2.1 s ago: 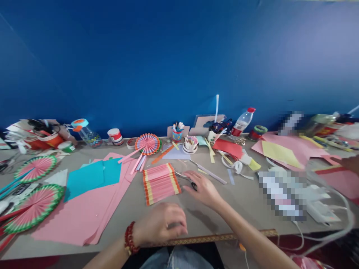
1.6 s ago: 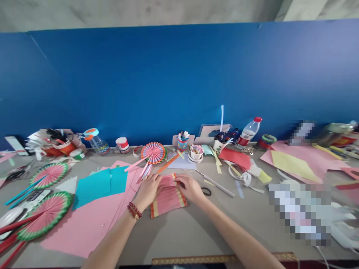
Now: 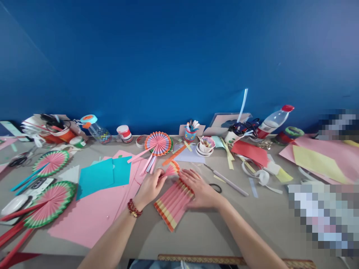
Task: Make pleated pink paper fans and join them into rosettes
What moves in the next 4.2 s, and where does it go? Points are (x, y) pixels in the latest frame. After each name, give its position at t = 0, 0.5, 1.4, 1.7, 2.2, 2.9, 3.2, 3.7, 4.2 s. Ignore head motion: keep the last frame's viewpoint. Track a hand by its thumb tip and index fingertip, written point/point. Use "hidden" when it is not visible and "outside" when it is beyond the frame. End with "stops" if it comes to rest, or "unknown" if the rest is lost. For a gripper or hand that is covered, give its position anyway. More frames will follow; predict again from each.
pleated pink paper with yellow and orange edges: (173, 197) (172, 196) (183, 216) (185, 206) (183, 199) (182, 199) (182, 199) (183, 202) (182, 205)
left hand: (164, 176)/(164, 177) (166, 180)/(170, 179) (180, 191)/(183, 188) (182, 197)/(190, 192) (183, 195)/(184, 200) (179, 196)/(184, 188) (179, 197)/(186, 183) (178, 199)/(183, 197) (182, 199)/(182, 204)
right hand: (183, 208)/(177, 173) (182, 193)/(180, 194) (191, 204)/(189, 199) (188, 187)/(186, 185) (186, 191)/(186, 179) (188, 193)/(191, 186) (188, 194)/(193, 190) (188, 200)/(187, 182) (189, 199)/(190, 192)

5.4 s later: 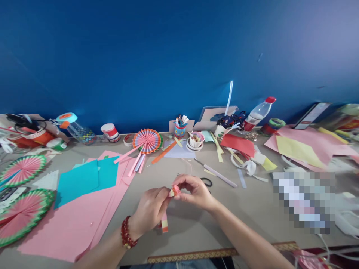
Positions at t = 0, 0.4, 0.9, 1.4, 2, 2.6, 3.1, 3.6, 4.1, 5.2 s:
pleated pink paper with yellow and orange edges: (168, 202) (168, 204) (177, 203) (178, 211) (180, 213) (178, 214) (179, 207) (174, 199) (180, 178) (175, 188)
left hand: (168, 196)/(170, 200) (169, 197)/(168, 205) (175, 202)/(175, 194) (172, 202)/(175, 203) (171, 210)/(180, 194) (169, 204)/(177, 200) (174, 219)/(184, 195) (175, 202)/(177, 195) (170, 192)/(171, 192) (174, 195)/(177, 198)
right hand: (175, 199)/(173, 188) (175, 198)/(175, 188) (190, 180)/(190, 176) (190, 180)/(188, 177) (190, 181)/(187, 178) (189, 183)/(186, 181) (185, 176)/(184, 174) (181, 176)/(182, 175) (192, 166)/(192, 165) (185, 182)/(184, 178)

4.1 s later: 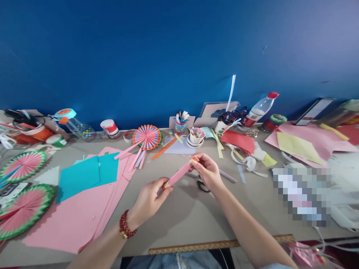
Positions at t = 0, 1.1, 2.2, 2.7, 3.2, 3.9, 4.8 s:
pleated pink paper with yellow and orange edges: (180, 173) (176, 183) (178, 180) (176, 191) (170, 186) (172, 187) (175, 192)
left hand: (170, 187)/(171, 187) (174, 190)/(177, 192) (174, 191)/(173, 194) (174, 189)/(179, 188) (169, 183)/(170, 188) (168, 184)/(170, 189) (169, 182)/(167, 190)
right hand: (193, 162)/(192, 161) (185, 177)/(185, 173) (183, 176)/(183, 177) (177, 179)/(179, 180) (171, 187)/(172, 181) (172, 184)/(174, 179) (173, 185)/(177, 184)

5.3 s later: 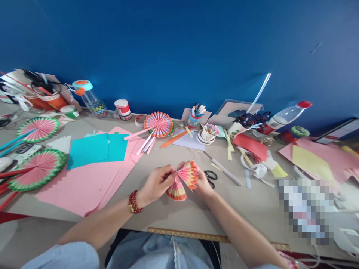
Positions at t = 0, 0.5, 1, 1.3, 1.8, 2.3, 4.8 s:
left hand: (176, 173)/(172, 181) (177, 173)/(172, 181) (175, 173)/(173, 180) (177, 171)/(173, 180) (183, 179)/(181, 176) (184, 187)/(184, 178) (182, 180)/(185, 178)

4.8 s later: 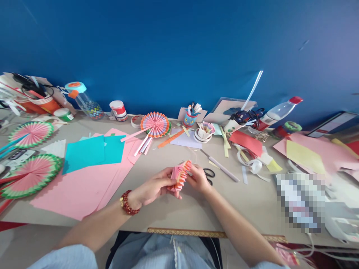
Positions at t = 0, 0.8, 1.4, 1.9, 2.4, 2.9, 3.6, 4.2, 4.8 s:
pleated pink paper with yellow and orange edges: (180, 177) (178, 176) (175, 180) (174, 177) (177, 176) (175, 178) (176, 179) (173, 179) (173, 179)
left hand: (179, 179)/(183, 177) (175, 170)/(178, 176) (173, 170)/(174, 181) (174, 168)/(177, 177) (179, 183)/(182, 176) (173, 168)/(181, 172) (178, 178)/(182, 171) (174, 167)/(178, 171) (176, 170)/(182, 167)
right hand: (182, 173)/(180, 173) (178, 172)/(176, 171) (180, 176)/(173, 173) (181, 174)/(176, 175) (182, 171)/(179, 172) (181, 175)/(175, 172) (181, 174)/(175, 169) (178, 174)/(172, 170) (180, 172)/(175, 167)

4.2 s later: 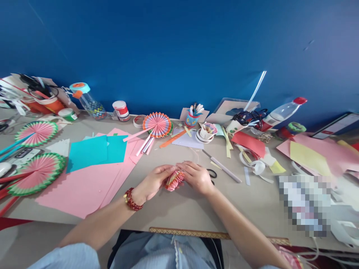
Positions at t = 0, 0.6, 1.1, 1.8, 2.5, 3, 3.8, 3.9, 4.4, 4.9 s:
pleated pink paper with yellow and orange edges: (175, 179) (175, 179) (176, 186) (176, 186) (182, 181) (176, 178) (180, 177) (180, 177) (178, 178) (179, 173)
left hand: (177, 167)/(181, 171) (179, 170)/(184, 167) (179, 176)/(180, 161) (177, 172)/(176, 179) (176, 177)/(184, 172) (183, 183)/(180, 176) (179, 177)/(181, 180) (179, 177)/(181, 180) (185, 190)/(183, 170) (176, 179)/(181, 160)
right hand: (181, 175)/(174, 171) (183, 173)/(177, 167) (180, 179)/(178, 175) (181, 181)/(185, 179) (190, 177)/(191, 173) (183, 175)/(186, 175) (186, 180)/(186, 179) (186, 180)/(186, 179) (187, 175)/(186, 174) (189, 173)/(188, 171)

